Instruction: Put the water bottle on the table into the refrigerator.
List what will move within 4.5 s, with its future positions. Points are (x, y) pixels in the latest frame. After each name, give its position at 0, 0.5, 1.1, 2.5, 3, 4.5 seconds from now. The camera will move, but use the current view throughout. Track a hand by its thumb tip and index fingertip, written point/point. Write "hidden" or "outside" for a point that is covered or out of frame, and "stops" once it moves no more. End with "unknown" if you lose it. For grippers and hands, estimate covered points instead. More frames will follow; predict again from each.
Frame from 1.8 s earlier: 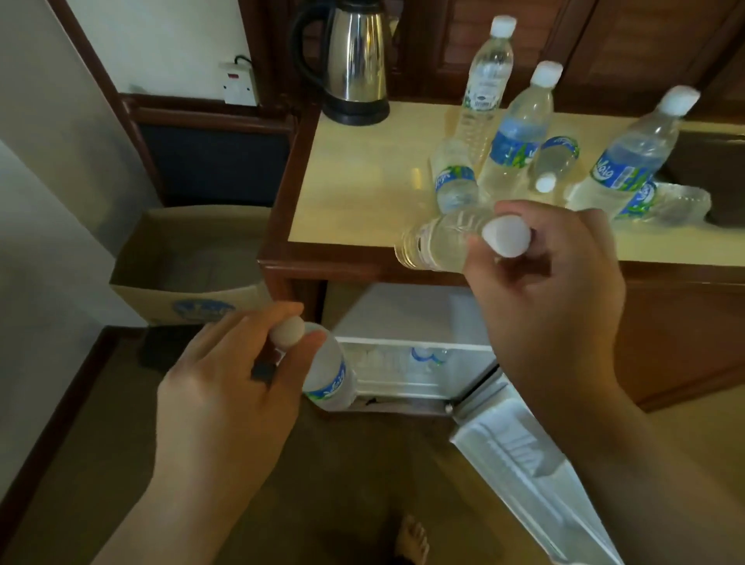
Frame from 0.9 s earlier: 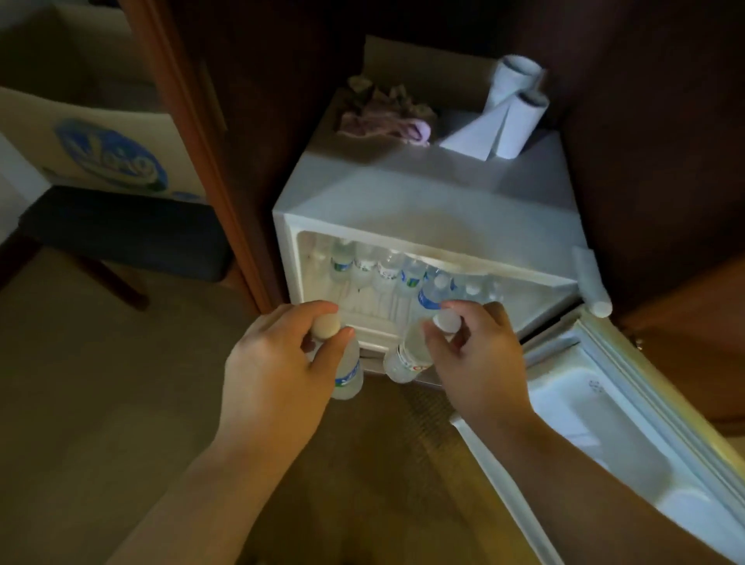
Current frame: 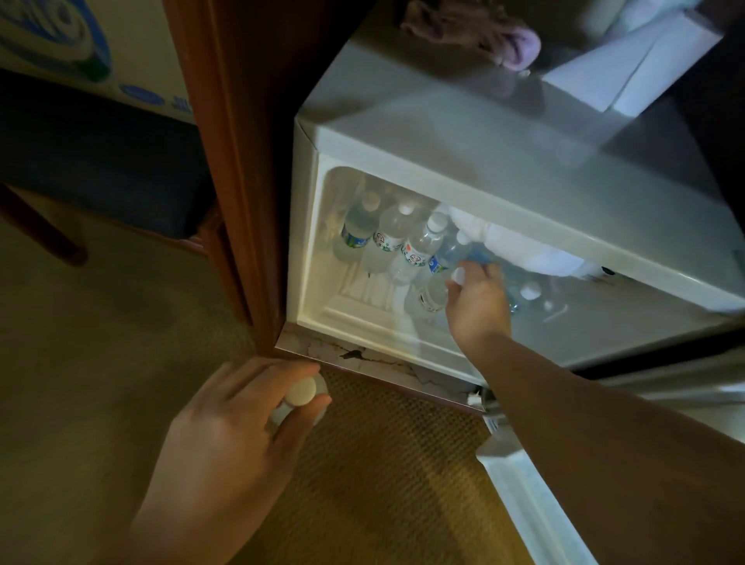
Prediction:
water bottle with blue label: (305, 400) (319, 381) (361, 343) (402, 280) (396, 281) (396, 281)
left hand: (320, 402)/(315, 373) (340, 374)/(335, 349) (398, 320)/(389, 293) (433, 261)/(434, 243) (431, 290)/(420, 252) unknown
right hand: (456, 284)/(461, 268) (450, 281)/(467, 244) (558, 303)/(561, 274) (593, 246)/(611, 206) (594, 246)/(612, 201) unknown

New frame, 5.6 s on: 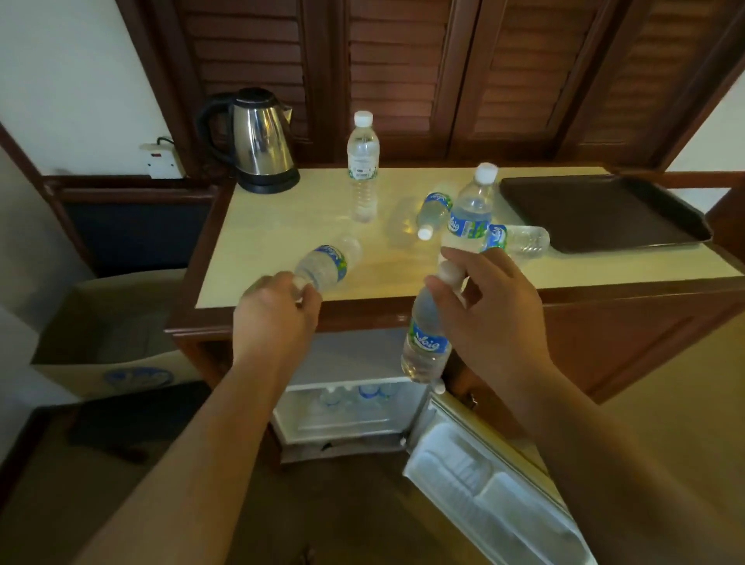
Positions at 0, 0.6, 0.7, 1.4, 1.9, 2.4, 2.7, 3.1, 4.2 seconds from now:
water bottle with blue label: (326, 266) (266, 511) (261, 512) (281, 468) (275, 469) (274, 463) (286, 450) (291, 436) (304, 406)
water bottle with blue and green label: (431, 330) (369, 458) (360, 454) (317, 417) (311, 401) (312, 395) stops
left hand: (308, 285)/(296, 298) (264, 498)/(254, 484) (263, 496)/(253, 486) (280, 460)/(275, 454) (278, 468)/(273, 460) (277, 463)/(274, 455) (283, 445)/(279, 438) (293, 419)/(295, 413) (294, 397)/(300, 385)
right hand: (434, 277)/(445, 247) (366, 438)/(364, 420) (356, 436)/(354, 422) (316, 416)/(314, 407) (312, 397)/(309, 387) (313, 392)/(309, 380) (314, 405)/(309, 393) (336, 377)/(336, 363) (336, 373)/(336, 354)

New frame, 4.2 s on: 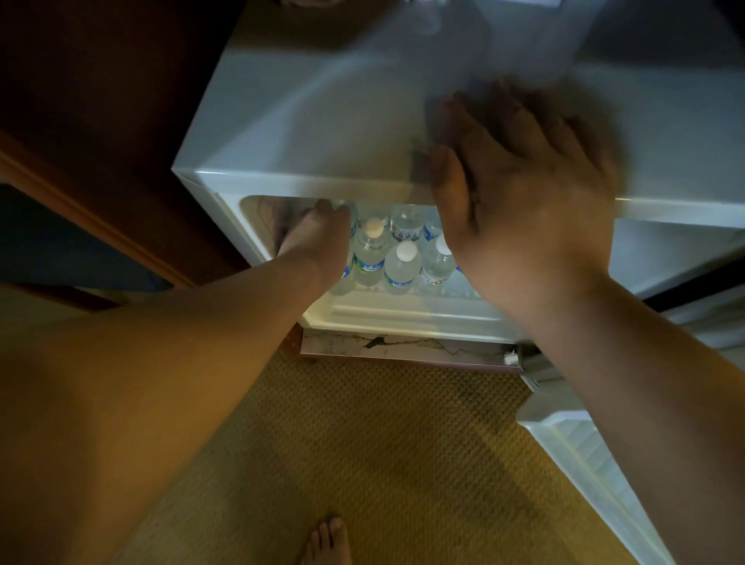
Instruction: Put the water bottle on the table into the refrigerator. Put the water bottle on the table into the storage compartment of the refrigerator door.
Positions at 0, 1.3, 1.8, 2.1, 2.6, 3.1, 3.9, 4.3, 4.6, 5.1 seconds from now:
water bottle with blue label: (343, 266) hidden hidden hidden (330, 255) stops
right hand: (457, 146)/(458, 98) (423, 252)/(421, 234) (424, 245)/(419, 231) (420, 246)/(418, 227) (431, 320)/(437, 263) unknown

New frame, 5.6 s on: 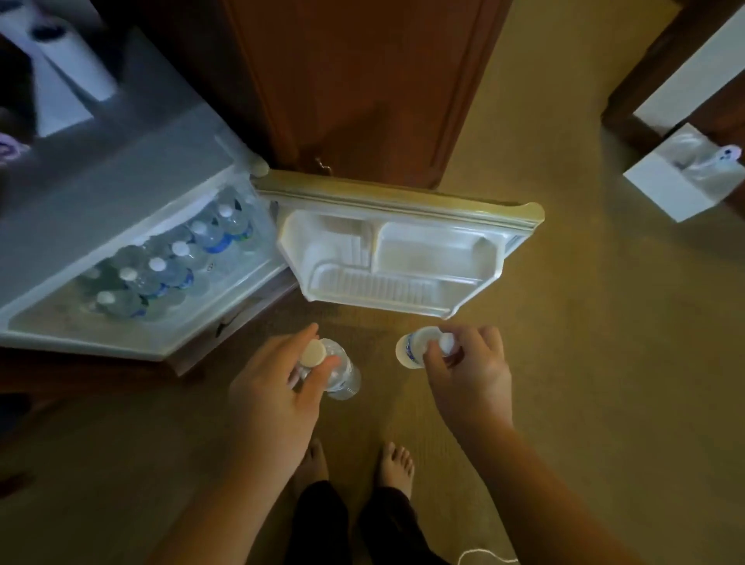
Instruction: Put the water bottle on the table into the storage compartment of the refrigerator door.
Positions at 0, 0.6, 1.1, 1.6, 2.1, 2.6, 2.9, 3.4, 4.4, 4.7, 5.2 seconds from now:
clear water bottle with white label: (334, 368) (351, 336) (348, 324) (346, 315) (349, 296) (386, 298) (397, 291) (398, 292) (401, 286) stops
water bottle with blue and green label: (421, 347) (431, 301) (432, 294) stops
left hand: (334, 366)/(318, 332) (355, 342)/(345, 328) (352, 325)/(340, 311) (347, 312)/(335, 298) (355, 294)/(342, 282) (394, 301)/(376, 292) (405, 289)/(385, 282) (405, 297)/(390, 289) (415, 289)/(391, 268) (390, 315)/(361, 291) (36, 150)/outside
right hand: (433, 346)/(443, 331) (428, 315)/(438, 306) (428, 291)/(438, 289) (434, 281)/(439, 282) (440, 266)/(442, 249) (439, 222)/(445, 191) (437, 223)/(446, 190) (438, 226)/(445, 190) (427, 229)/(445, 188) (427, 234)/(446, 188) (319, 45)/outside

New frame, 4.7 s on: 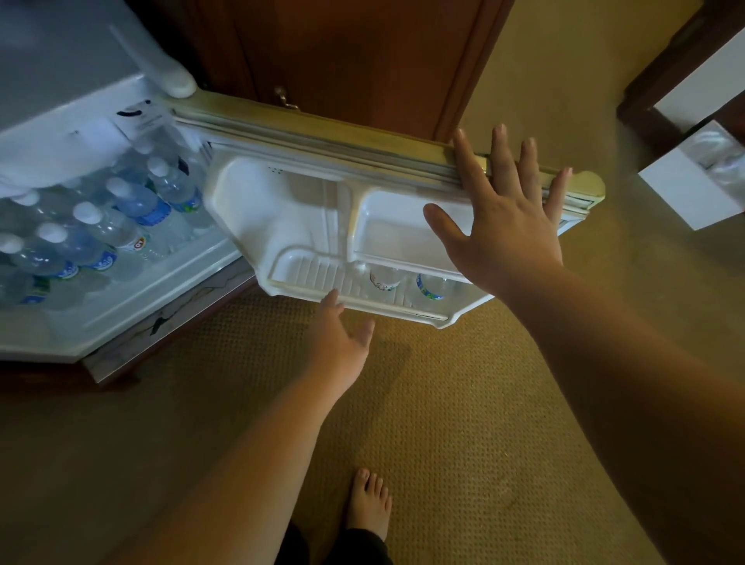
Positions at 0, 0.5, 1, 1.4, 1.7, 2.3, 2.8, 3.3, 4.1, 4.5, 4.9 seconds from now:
water bottle with blue and green label: hidden hidden hidden hidden hidden hidden hidden (56, 312) (187, 306) (192, 305) (220, 297)
water bottle with blue and green label: hidden hidden hidden hidden hidden hidden (220, 363) (302, 297) (330, 268) (331, 261) (331, 267)

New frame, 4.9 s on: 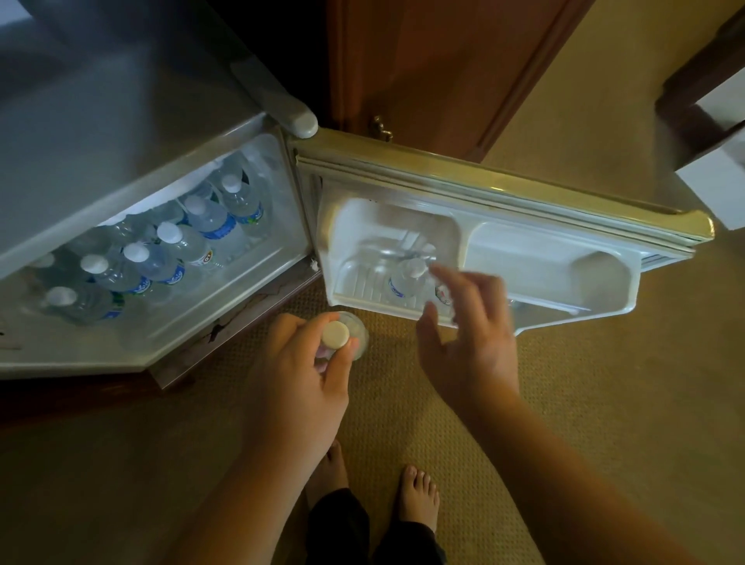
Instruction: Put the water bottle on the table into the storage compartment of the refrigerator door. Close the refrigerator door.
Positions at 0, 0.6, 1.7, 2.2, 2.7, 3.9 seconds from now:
water bottle with blue and green label: (346, 335) (365, 278) (367, 258) (370, 282) (370, 282) hidden
mini refrigerator door: (489, 239) (489, 239) (489, 239) (502, 239) (488, 277) (249, 406)
left hand: (351, 349)/(340, 328) (372, 291)/(367, 269) (374, 290)/(380, 240) (123, 278)/(91, 235) outside outside
right hand: (433, 305)/(437, 267) (458, 182)/(465, 149) (456, 184)/(459, 151) (452, 189)/(457, 156) (456, 211)/(456, 176) (223, 360)/(203, 297)

